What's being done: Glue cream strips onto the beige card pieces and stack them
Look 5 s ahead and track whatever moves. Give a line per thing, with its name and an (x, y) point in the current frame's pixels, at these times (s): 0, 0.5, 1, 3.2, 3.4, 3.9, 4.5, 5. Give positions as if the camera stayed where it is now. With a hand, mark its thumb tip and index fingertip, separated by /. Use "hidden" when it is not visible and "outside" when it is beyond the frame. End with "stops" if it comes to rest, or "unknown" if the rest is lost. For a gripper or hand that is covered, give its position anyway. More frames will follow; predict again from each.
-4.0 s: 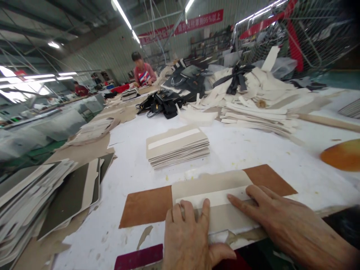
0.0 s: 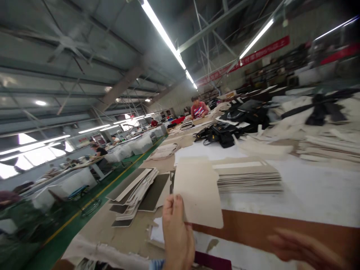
beige card piece: (197, 194) (282, 260) (300, 249) (296, 242) stops
left hand: (178, 193)/(181, 200) (228, 224)/(222, 217) (238, 243)/(238, 229) outside outside outside outside outside

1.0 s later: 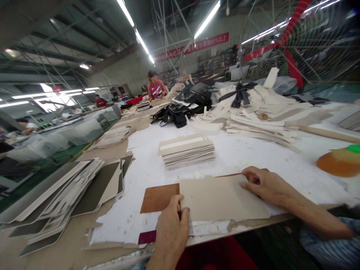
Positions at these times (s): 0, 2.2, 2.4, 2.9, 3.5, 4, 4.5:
glue bottle with green nozzle: (339, 162) (317, 167) (317, 176) (306, 192) (299, 192) (288, 187) (283, 182)
left hand: (183, 210)/(183, 198) (295, 174)/(332, 170) (301, 175)/(320, 183) (222, 233)/(226, 213) (236, 239)/(231, 214) stops
right hand: (243, 183)/(243, 179) (326, 178)/(306, 157) (334, 172)/(300, 167) (290, 194)/(293, 180) (282, 194)/(286, 185) (270, 187)/(275, 182) (266, 182)/(271, 178)

